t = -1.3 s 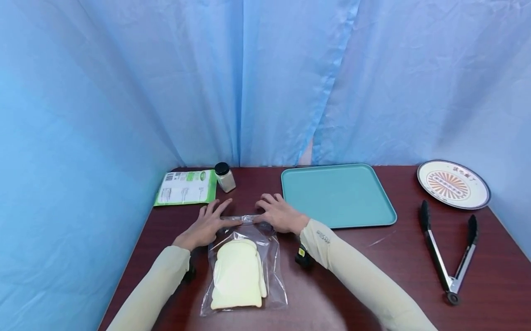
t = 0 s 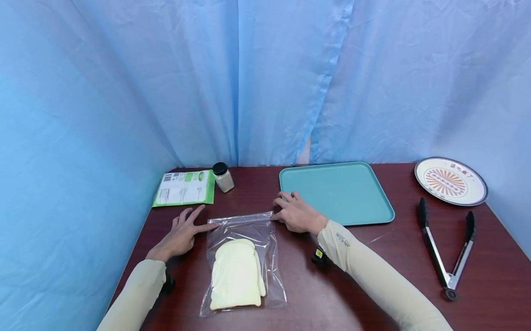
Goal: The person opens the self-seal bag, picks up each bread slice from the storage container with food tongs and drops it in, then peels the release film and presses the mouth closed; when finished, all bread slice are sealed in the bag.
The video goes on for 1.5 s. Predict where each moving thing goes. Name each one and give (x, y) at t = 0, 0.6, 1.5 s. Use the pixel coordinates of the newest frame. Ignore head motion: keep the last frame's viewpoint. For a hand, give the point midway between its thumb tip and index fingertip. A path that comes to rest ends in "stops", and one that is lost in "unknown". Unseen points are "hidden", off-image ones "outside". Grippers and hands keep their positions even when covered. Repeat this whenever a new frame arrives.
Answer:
left hand: (210, 227) (205, 228) (196, 203)
right hand: (278, 218) (278, 217) (302, 202)

